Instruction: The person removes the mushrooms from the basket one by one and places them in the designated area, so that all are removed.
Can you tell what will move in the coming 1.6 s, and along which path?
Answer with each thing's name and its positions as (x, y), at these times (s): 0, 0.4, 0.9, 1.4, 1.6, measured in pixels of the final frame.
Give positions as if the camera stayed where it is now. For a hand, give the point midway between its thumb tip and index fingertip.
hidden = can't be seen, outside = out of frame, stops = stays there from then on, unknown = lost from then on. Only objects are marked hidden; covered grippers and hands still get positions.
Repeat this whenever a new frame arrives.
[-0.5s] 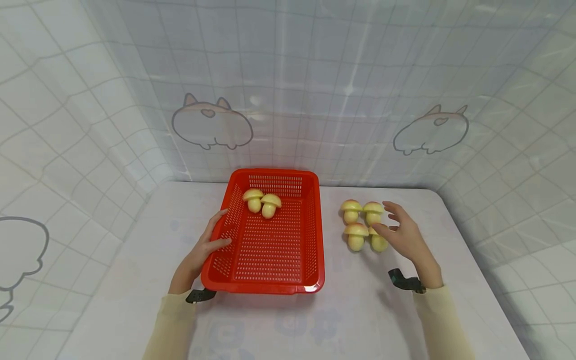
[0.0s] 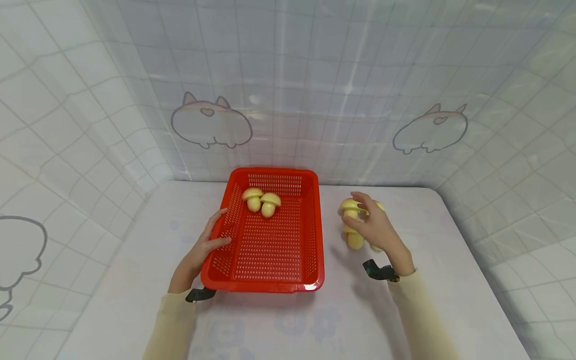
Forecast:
right hand: (340, 207) (312, 200) (279, 194) (263, 190) (261, 190)

